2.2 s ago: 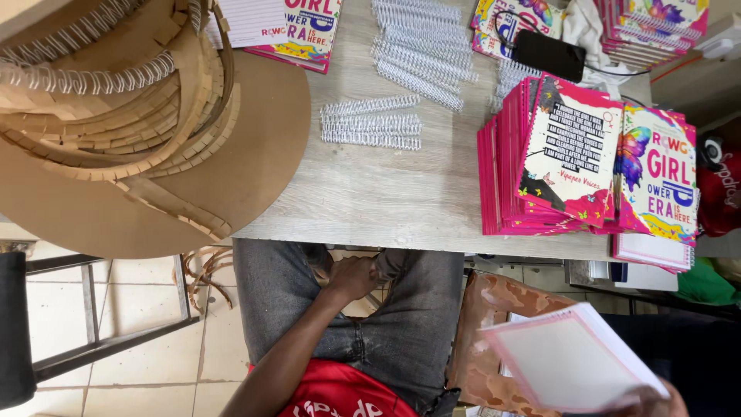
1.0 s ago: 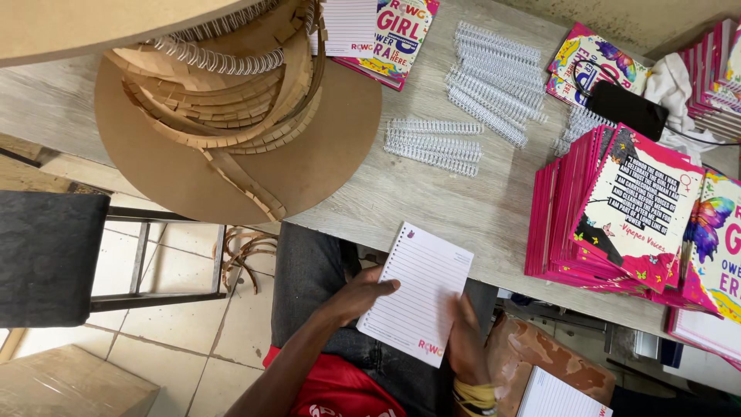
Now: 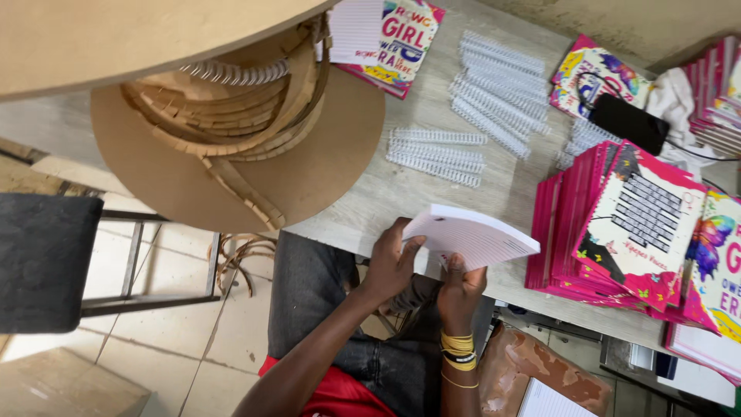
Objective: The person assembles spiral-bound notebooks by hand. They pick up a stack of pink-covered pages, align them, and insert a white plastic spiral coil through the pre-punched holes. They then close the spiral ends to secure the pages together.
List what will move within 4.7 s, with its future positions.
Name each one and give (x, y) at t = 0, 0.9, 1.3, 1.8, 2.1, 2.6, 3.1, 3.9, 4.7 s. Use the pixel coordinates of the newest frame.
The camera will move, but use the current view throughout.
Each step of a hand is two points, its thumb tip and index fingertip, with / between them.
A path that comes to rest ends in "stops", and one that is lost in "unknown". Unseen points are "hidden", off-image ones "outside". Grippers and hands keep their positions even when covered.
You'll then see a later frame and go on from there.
stack of punched notebook pages: (471, 235) (457, 242) (436, 260) (455, 234) (448, 234) (429, 239) (409, 247) stops
white spiral binding coil: hidden hidden hidden hidden hidden hidden (418, 173) (471, 139) (439, 195)
left hand: (423, 244)/(430, 231) (397, 274)/(429, 249) (405, 272)/(387, 225) (414, 224)/(417, 216) (403, 227)/(401, 224) (380, 272)/(383, 262) (372, 284)/(377, 275) (373, 280)/(382, 271) (375, 278)/(383, 273)
right hand: (461, 264)/(472, 248) (531, 286)/(490, 251) (475, 281)/(473, 255) (493, 262)/(486, 278) (480, 260)/(470, 257) (471, 253)/(472, 253) (442, 201)/(446, 185) (477, 177)/(487, 151) (395, 208)/(408, 202)

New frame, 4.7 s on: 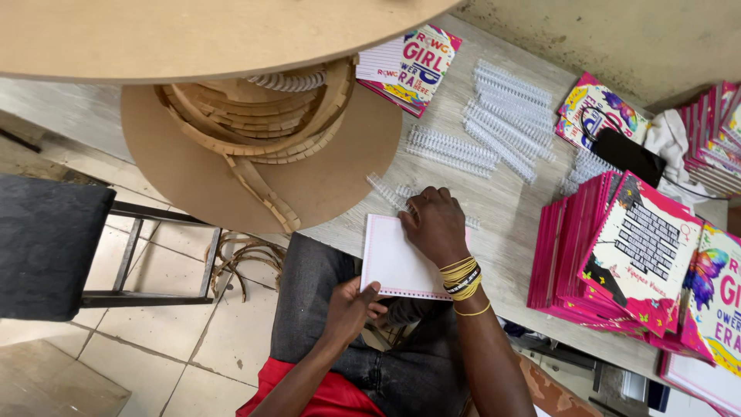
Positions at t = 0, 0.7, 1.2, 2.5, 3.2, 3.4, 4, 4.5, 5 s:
white spiral binding coil: (446, 211) (452, 315) (420, 313) (422, 298) (415, 298) (414, 296) (407, 294) stops
white spiral binding coil: (391, 195) (443, 201) stops
left hand: (378, 288)/(385, 283) (383, 289)/(389, 290) (382, 289)/(387, 291) (392, 299)/(392, 301) (379, 296)/(381, 297) (384, 295)/(383, 296) (379, 285)/(375, 288) (378, 282)/(375, 286) (369, 283)/(371, 284)
right hand: (403, 220)/(415, 215) (432, 312)/(423, 317) (395, 307)/(397, 302) (398, 298)/(393, 308) (401, 302)/(407, 325) (402, 294)/(397, 312) (414, 310)/(410, 310) (446, 307)/(441, 308) (452, 306)/(438, 325)

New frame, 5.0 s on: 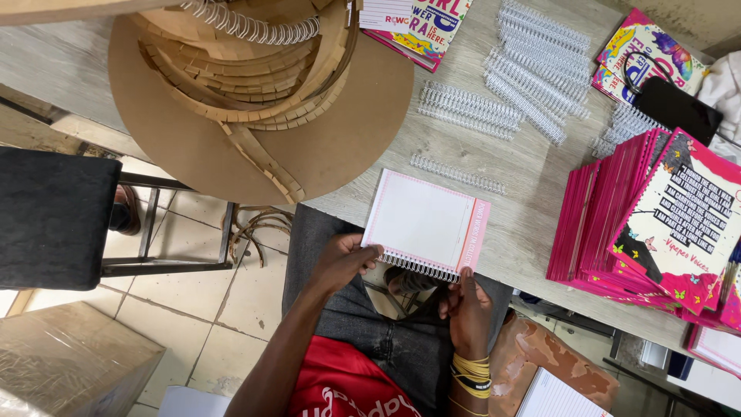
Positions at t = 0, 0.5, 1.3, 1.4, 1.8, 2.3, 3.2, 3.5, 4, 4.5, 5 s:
stack of punched notebook pages: (426, 224) (426, 219) (442, 203) (445, 198) (439, 213) stops
white spiral binding coil: (417, 265) (418, 261) (435, 243) (437, 239) (433, 256) stops
Girl Power butterfly front cover: outside outside outside outside outside outside outside outside outside (632, 315) (630, 253)
pink back cover with quote: (683, 217) (683, 217) (683, 217) (683, 217) (683, 217) (683, 217) (683, 217) (683, 217) (711, 183) (670, 263) (625, 245)
left hand: (381, 254)/(384, 255) (391, 262)/(388, 253) (406, 238)/(404, 250) (408, 229)/(409, 241) (395, 237)/(398, 268) (494, 328)/(462, 339) (594, 261)/(625, 249) (606, 246)/(623, 247) (585, 180)/(624, 177) (584, 278)/(610, 281) (554, 268)/(546, 207)
right hand: (469, 277)/(454, 295) (475, 266)/(455, 292) (478, 258)/(458, 274) (476, 250)/(459, 262) (479, 268)/(450, 284) outside outside outside outside (695, 401)/(686, 393) (586, 341)/(595, 310)

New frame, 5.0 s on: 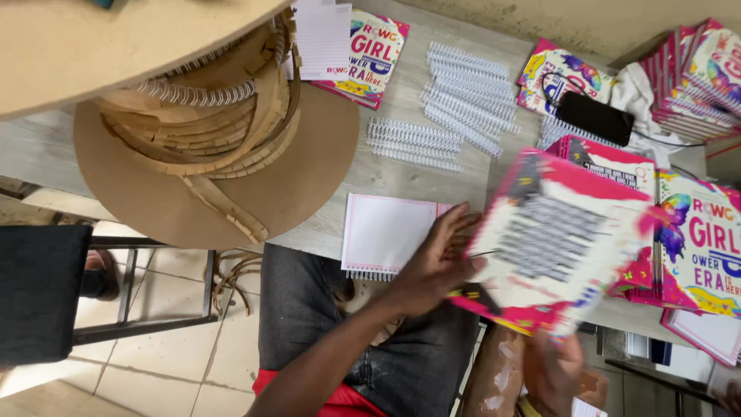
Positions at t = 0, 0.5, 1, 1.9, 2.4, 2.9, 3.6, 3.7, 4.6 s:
stack of punched notebook pages: (391, 235) (391, 235) (394, 238) (342, 235) (342, 235) (345, 237) (370, 236) (392, 237) (403, 267)
white spiral binding coil: (382, 277) (382, 277) (387, 280) (381, 242) (382, 239) (382, 243) (415, 273) (432, 288) (454, 260)
Girl Power butterfly front cover: (560, 248) (447, 236) (506, 260) hidden hidden hidden (433, 241) (459, 199) (434, 220)
pink back cover with quote: (556, 241) (449, 234) (507, 258) (521, 274) (437, 253) (426, 257) (425, 279) (462, 192) (387, 194)
left hand: (483, 268)/(476, 215) (405, 240)/(401, 232) (359, 267)/(345, 289) (376, 290)/(377, 280) (372, 289)/(379, 292) (372, 291)/(378, 295) (390, 315)/(387, 284) (404, 319)/(404, 301) (369, 290)/(382, 275)
right hand: (541, 336)/(548, 306) (444, 251)/(452, 237) (484, 280)/(495, 277) (517, 317)/(526, 294) (453, 288)/(453, 275) (442, 282)/(443, 278) (435, 293)/(443, 263) (436, 305)/(431, 277) (429, 346)/(434, 319)

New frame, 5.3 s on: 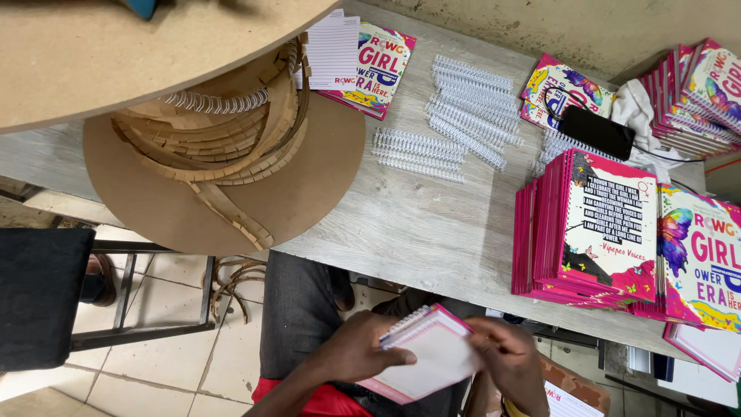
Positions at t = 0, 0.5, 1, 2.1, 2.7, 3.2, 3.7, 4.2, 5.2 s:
stack of punched notebook pages: (417, 357) (417, 273) outside hidden hidden hidden hidden hidden hidden
white spiral binding coil: (402, 323) (370, 304) outside hidden hidden hidden hidden hidden hidden
Girl Power butterfly front cover: (447, 319) (449, 222) hidden hidden hidden hidden hidden hidden hidden
pink back cover with quote: (452, 315) (443, 201) hidden hidden hidden hidden hidden hidden hidden
stack of punched notebook pages: (572, 403) (572, 403) (572, 403) outside outside (555, 379) (419, 236) (401, 298) (440, 245)
left hand: (412, 366)/(396, 358) (396, 306)/(379, 319) (403, 298)/(407, 290) (394, 292)/(398, 291) (393, 295)/(398, 293) (388, 299)/(394, 298) (356, 287)/(386, 309) (380, 302)/(390, 294) (402, 266)/(403, 253)
right hand: (474, 342)/(462, 334) (449, 342)/(447, 312) outside (531, 389)/(573, 416) (555, 398)/outside outside (469, 318)/(465, 302) (475, 349)/(455, 330) (441, 289)/(443, 265)

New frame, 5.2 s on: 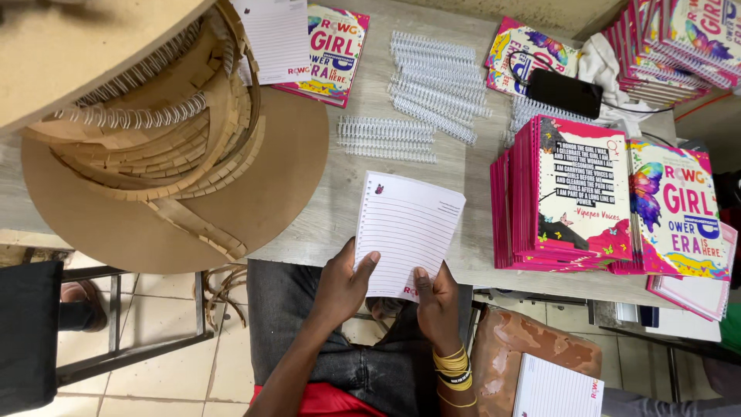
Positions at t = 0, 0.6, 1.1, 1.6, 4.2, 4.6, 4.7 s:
stack of punched notebook pages: (405, 236) (403, 246) (397, 251) (395, 251) (407, 232) (388, 250) (386, 252)
left hand: (378, 258)/(380, 244) (376, 267)/(379, 253) (375, 266)/(379, 257) (376, 265)/(378, 257) (368, 244)/(364, 235) (356, 282)/(361, 273) (355, 283)/(359, 274)
right hand: (421, 275)/(422, 250) (419, 282)/(415, 260) (416, 281)/(411, 262) (415, 281)/(410, 263) unknown

